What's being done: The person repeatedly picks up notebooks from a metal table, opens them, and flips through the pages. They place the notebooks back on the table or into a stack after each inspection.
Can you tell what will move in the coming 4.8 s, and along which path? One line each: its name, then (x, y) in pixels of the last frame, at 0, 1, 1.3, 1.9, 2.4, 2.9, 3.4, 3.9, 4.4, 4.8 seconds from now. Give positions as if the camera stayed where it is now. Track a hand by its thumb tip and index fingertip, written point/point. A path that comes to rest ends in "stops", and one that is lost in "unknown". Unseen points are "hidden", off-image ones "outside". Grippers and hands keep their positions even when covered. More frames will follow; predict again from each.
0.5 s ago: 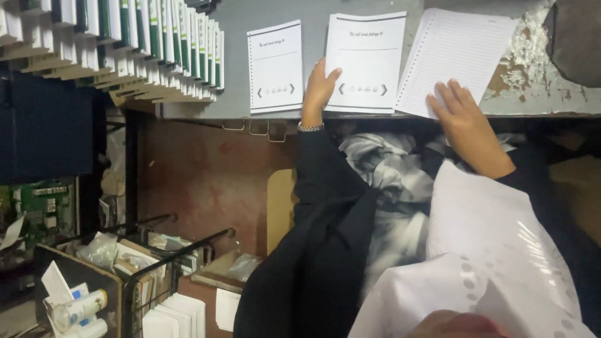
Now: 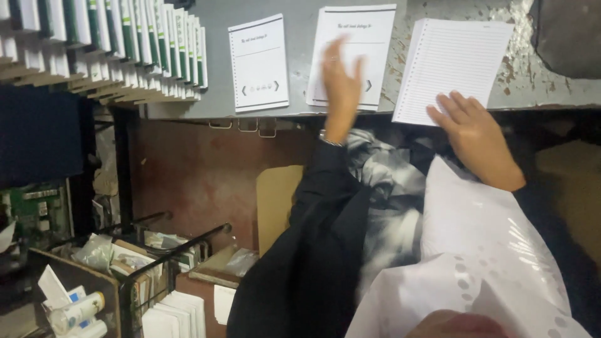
stack of lined notebook pages: (453, 72) (455, 110) (502, 64) (481, 59) (494, 56) (449, 58) (463, 82) (467, 78) (449, 69) (458, 59)
left hand: (361, 56)/(347, 36) (425, 111)/(429, 94) (422, 81)/(423, 49) (423, 74)/(425, 50) (441, 94)/(437, 88) (422, 80)/(401, 109) (464, 72)/(468, 62) (460, 64)/(468, 59) (443, 54)/(457, 62) (452, 57)/(456, 49)
right hand: (457, 123)/(433, 111) (485, 129)/(484, 114) (512, 84)/(525, 98) (511, 75)/(523, 74) (514, 67)/(520, 58) (478, 93)/(480, 97) (492, 97)/(498, 89) (493, 81)/(497, 60) (452, 62)/(477, 18) (455, 69)/(498, 25)

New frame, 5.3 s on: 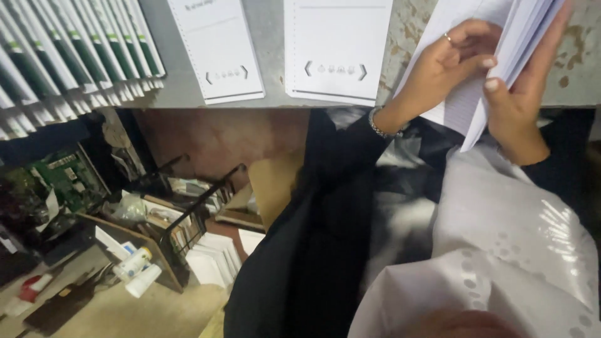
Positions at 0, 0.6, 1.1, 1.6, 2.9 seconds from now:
left hand: (494, 61)/(499, 36) (488, 65)/(494, 46) (490, 62)/(494, 16) (491, 70)/(503, 45) (491, 66)/(502, 48)

